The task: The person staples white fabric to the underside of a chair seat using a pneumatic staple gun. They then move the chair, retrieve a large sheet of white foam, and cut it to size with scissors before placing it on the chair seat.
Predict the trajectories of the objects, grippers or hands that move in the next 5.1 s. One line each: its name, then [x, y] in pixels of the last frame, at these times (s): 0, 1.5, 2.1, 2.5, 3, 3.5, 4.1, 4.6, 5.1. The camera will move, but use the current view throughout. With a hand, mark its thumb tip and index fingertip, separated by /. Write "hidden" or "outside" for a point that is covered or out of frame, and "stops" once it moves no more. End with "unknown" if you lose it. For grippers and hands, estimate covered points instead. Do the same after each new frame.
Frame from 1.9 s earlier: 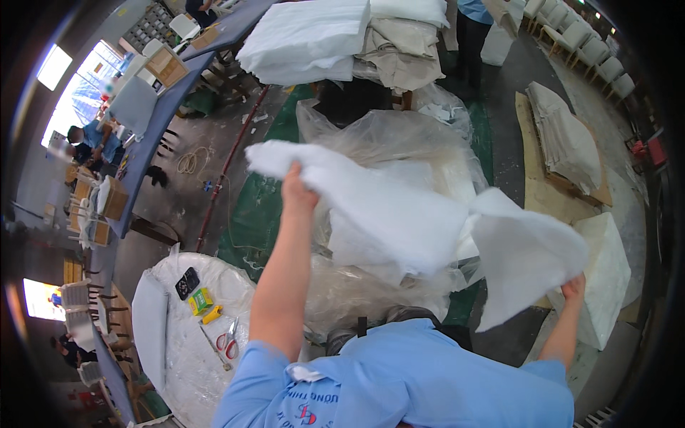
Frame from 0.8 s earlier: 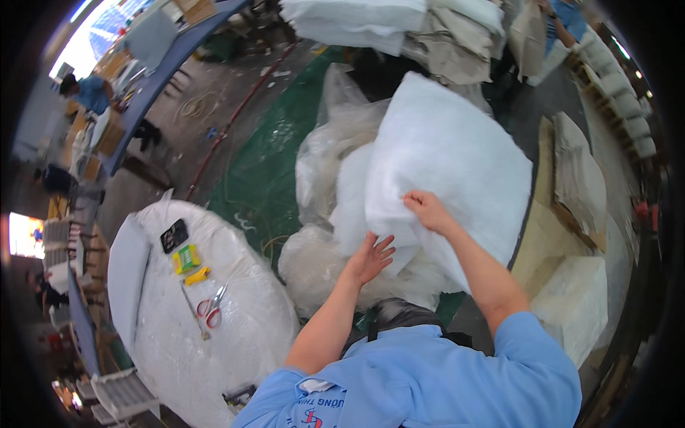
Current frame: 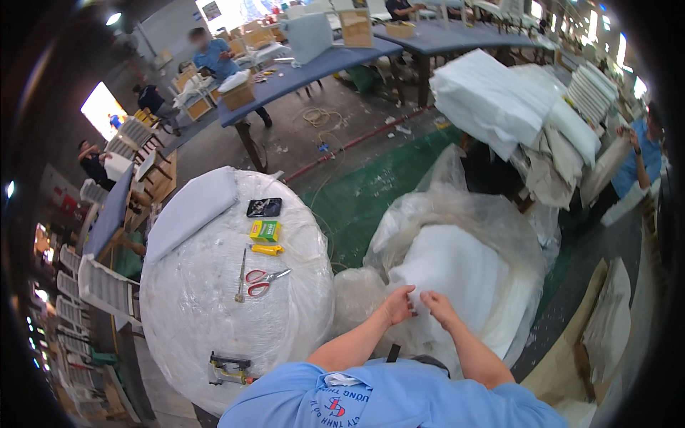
white fluffy batting sheet: hidden hidden hidden hidden [412, 284] [419, 286] [446, 270] stops
white fluffy batting piece: [447, 273] [451, 270] [450, 276] [447, 273] [451, 300] [537, 331] [518, 407] outside outside
left hand: [416, 286]/[422, 284] [431, 277]/[430, 267] [432, 289]/[423, 278] [426, 283]/[426, 282] [403, 271]/[406, 271] [371, 251]/[372, 251] [415, 329]/[418, 317] [468, 401]/[496, 392] outside
right hand: [419, 294]/[418, 297] [443, 312]/[446, 310] [443, 281]/[439, 283] [441, 284]/[438, 287] [488, 296]/[485, 295] [577, 368]/[579, 363] [558, 409]/[556, 408] unknown

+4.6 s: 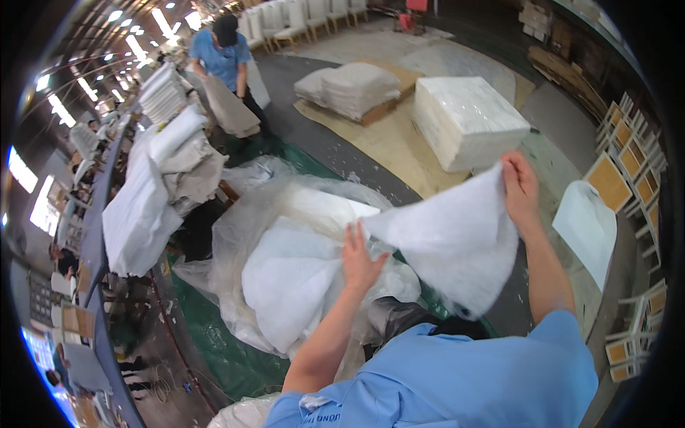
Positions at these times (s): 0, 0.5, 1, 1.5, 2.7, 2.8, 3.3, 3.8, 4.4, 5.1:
white fluffy batting piece: [455, 235] [460, 234] [528, 240] [549, 282] [474, 266] [457, 268] [358, 285] [312, 304] [312, 304] hidden
red-and-white-handled scissors: outside outside outside outside outside outside outside outside [375, 368] [569, 272]
left hand: [376, 250]/[361, 225] [483, 183]/[493, 170] [560, 253]/[564, 247] [542, 270]/[543, 268] [456, 374]/[444, 373] [429, 408]/[416, 409] outside outside [356, 369]/[352, 369] [570, 263]/[568, 259]
right hand: [502, 162]/[499, 162] [573, 190]/[575, 181] [566, 265]/[568, 252] [578, 320]/[581, 308] [493, 273]/[484, 263] [469, 277]/[459, 268] [331, 301]/[320, 288] [309, 336]/[293, 320] [415, 312]/[408, 310] [567, 284]/[563, 264]

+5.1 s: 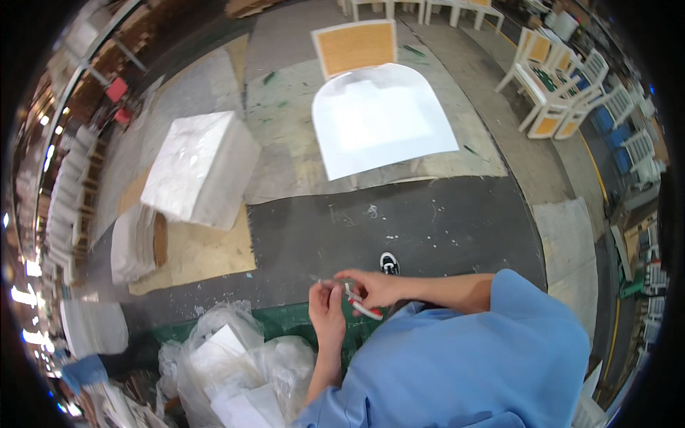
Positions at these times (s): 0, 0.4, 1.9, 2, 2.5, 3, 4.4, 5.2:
red-and-white-handled scissors: [349, 294] [417, 207] [358, 86] [342, 85] [340, 105] [345, 107] [391, 120] [388, 118]
left hand: [335, 292]/[330, 286] [374, 216]/[361, 201] [355, 110]/[358, 117] [357, 111]/[360, 118] [363, 113]/[366, 119] stops
right hand: [354, 316]/[338, 284] [415, 223]/[416, 206] [362, 90]/[359, 84] [348, 88]/[344, 83] [345, 107]/[340, 101] [353, 107]/[347, 103] [388, 118]/[390, 125] [384, 116]/[385, 123]

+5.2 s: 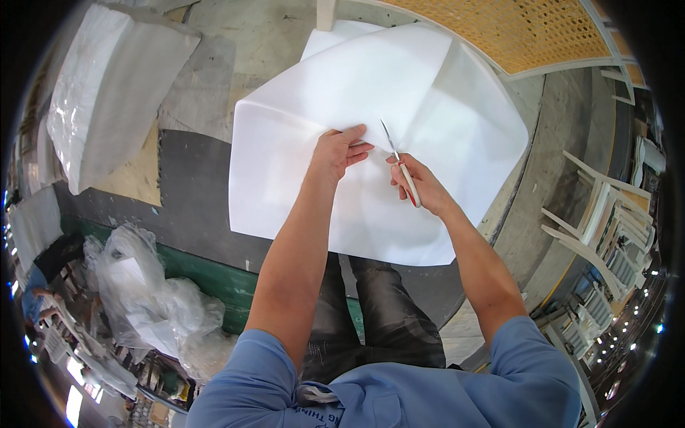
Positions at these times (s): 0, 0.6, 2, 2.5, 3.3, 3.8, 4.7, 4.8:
red-and-white-handled scissors: [399, 160] [394, 149] [373, 97] [370, 86] [369, 74] [389, 165] [382, 167] [382, 167]
large white foam sheet: [375, 155] [375, 153] [374, 152] [374, 153] [375, 154] [369, 136] stops
left hand: [363, 125]/[362, 130] [362, 125]/[365, 130] [361, 130]/[361, 132] [363, 132]/[363, 134] [365, 134]/[363, 134] [265, 37]/[298, 28] [348, 58]/[337, 36] [346, 55]/[337, 34]
right hand: [391, 167]/[388, 165] [387, 152]/[384, 158] [363, 102]/[371, 115] [359, 87]/[364, 101] [356, 79]/[367, 91] [382, 184]/[395, 163] [340, 27]/[350, 17] [338, 21]/[343, 9]

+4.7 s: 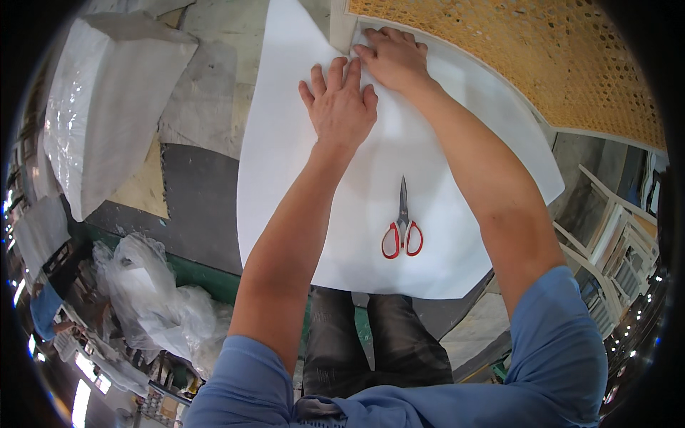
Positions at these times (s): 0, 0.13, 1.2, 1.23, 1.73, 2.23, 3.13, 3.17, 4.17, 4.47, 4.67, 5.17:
red-and-white-handled scissors: [404, 223] [404, 223] [402, 220] [400, 220] [396, 226] [470, 285] [512, 142] [514, 142] [509, 142] [508, 140] [508, 140] [463, 203]
large white foam sheet: [385, 171] [385, 167] [388, 168] [388, 168] [388, 168] [384, 175] [374, 166] [374, 166] [372, 174] [371, 174] [370, 176] [366, 172]
left hand: [369, 89]/[356, 60] [367, 84]/[356, 57] [351, 158]/[347, 120] [351, 178]/[352, 141] [401, 168]/[387, 153] [471, 124]/[461, 118] [431, 188]/[421, 185] [431, 188]/[422, 185] [425, 180]/[416, 179] [422, 175]/[409, 176] [424, 167]/[414, 168] [424, 167]/[410, 162]
right hand: [359, 46]/[370, 31] [357, 39]/[362, 22] [406, 246]/[411, 233] [405, 256]/[411, 242] [390, 248]/[405, 237] [453, 288]/[473, 280] [500, 125]/[501, 132] [500, 125]/[501, 132] [494, 126]/[499, 129] [491, 126]/[497, 128] [491, 127]/[498, 128] [435, 194]/[451, 190]

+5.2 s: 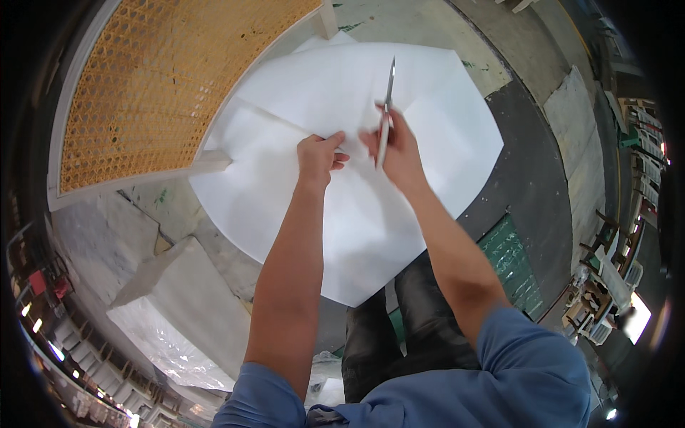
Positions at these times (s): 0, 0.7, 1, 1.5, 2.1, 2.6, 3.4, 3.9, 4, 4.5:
red-and-white-handled scissors: [386, 112] [371, 185] [370, 185] [370, 185] [372, 171] [374, 165] [364, 125] [360, 106] [363, 106] [358, 88]
right hand: [362, 138]/[373, 117] [363, 194]/[361, 191] [364, 195]/[361, 189] [363, 198]/[360, 189] [361, 179]/[360, 174] [362, 170]/[362, 166] [353, 131]/[361, 136] [346, 110]/[358, 118] [346, 110]/[358, 119] [340, 88]/[355, 104]

